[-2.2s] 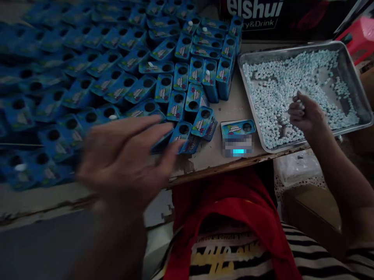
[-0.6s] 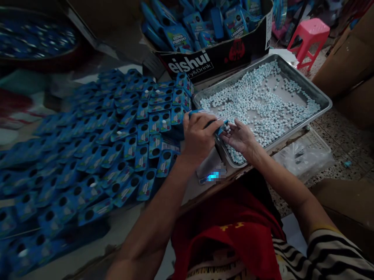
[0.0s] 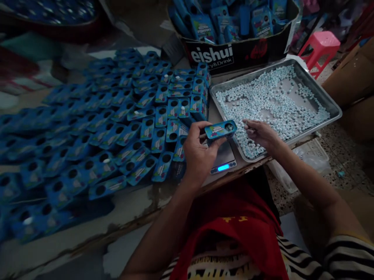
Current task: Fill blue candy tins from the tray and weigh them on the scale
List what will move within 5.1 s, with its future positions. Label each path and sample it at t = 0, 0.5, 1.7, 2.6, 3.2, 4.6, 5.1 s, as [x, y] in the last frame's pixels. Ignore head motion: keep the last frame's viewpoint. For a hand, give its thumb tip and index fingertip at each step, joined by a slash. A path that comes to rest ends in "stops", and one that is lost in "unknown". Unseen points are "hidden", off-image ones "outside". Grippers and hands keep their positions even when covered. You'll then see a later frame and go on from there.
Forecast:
blue candy tin: [220, 131] [214, 144] [214, 144] [214, 144] [215, 141] hidden hidden
blue candy tin: [197, 107] [197, 107] [197, 107] [197, 107] [197, 107] [210, 134] [210, 150]
left hand: [224, 138]/[212, 127] [194, 160]/[178, 144] [201, 155]/[196, 136] [202, 153]/[195, 137] [217, 149]/[212, 134] unknown
right hand: [243, 123]/[244, 121] [243, 122]/[247, 122] [214, 137]/[216, 135] [240, 126]/[241, 117] [199, 138]/[215, 138] [225, 128]/[230, 126] [247, 132]/[250, 132]

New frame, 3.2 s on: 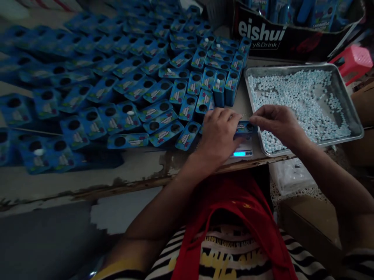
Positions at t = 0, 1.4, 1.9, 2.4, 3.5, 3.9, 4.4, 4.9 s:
blue candy tin: [244, 128] hidden hidden hidden hidden hidden hidden outside
blue candy tin: [231, 86] [241, 119] [241, 134] [241, 134] [266, 121] [275, 100] [275, 106] [246, 131]
right hand: [242, 119]/[253, 124] [258, 118]/[260, 117] [277, 128]/[279, 129] [282, 121]/[275, 123] [281, 107]/[275, 115] [281, 107]/[277, 110] [275, 106]/[273, 110] [274, 106]/[276, 109]

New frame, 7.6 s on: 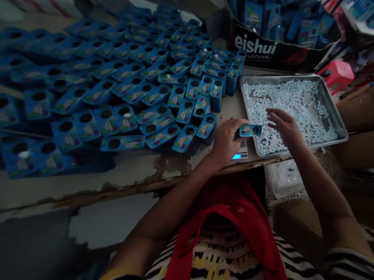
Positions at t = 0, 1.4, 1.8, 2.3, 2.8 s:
blue candy tin: [250, 131] [234, 136] stops
left hand: [247, 133]/[251, 126] [207, 113]/[210, 108] [217, 121]/[220, 115] [228, 128]/[227, 126] [231, 130]/[230, 131]
right hand: [267, 113]/[268, 112] [248, 129]/[244, 129] [246, 130]/[236, 133] [242, 128]/[241, 123] [248, 126]/[249, 121]

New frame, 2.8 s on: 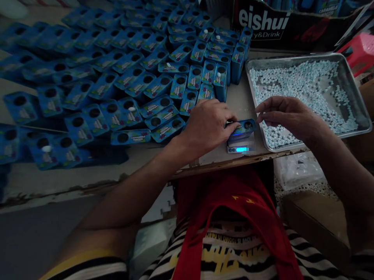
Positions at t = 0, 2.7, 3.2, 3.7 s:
blue candy tin: [241, 129] outside outside outside
blue candy tin: hidden hidden [218, 121] [242, 133]
left hand: [237, 122]/[235, 123] outside unknown
right hand: [255, 117]/[256, 112] [256, 107]/[268, 110] [226, 125]/[223, 122] [250, 133]/[253, 132]

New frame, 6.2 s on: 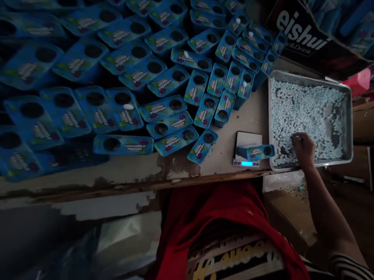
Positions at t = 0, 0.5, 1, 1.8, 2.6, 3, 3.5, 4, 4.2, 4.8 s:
right hand: [293, 137]/[292, 136] [295, 134]/[295, 132] [308, 135]/[310, 137] [281, 143]/[285, 138] [280, 168]/[273, 165] [288, 163]/[285, 157] [297, 135]/[293, 140] [294, 135]/[293, 134] [290, 129]/[288, 128] [272, 135]/[274, 135]

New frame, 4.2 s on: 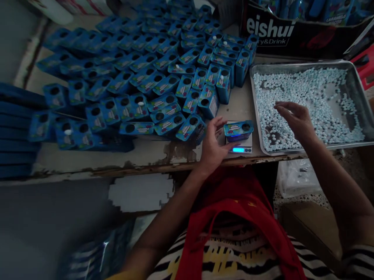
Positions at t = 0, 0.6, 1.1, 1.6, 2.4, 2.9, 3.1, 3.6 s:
blue candy tin: [238, 131] [238, 130] [280, 107] [274, 108] [231, 126] [231, 126] [233, 125] [264, 110]
left hand: [240, 141]/[221, 116] [241, 140]/[230, 124] [276, 116]/[278, 99] [273, 118]/[269, 103] [217, 133]/[207, 118] [229, 135]/[211, 113] [236, 135]/[218, 116] [265, 118]/[275, 115]
right hand: [276, 108]/[275, 109] [267, 124]/[271, 124] [340, 65]/[326, 85] [331, 77]/[316, 100] [276, 122]/[278, 122] [277, 121]/[276, 118] [273, 117]/[273, 114] [290, 103]/[275, 110]

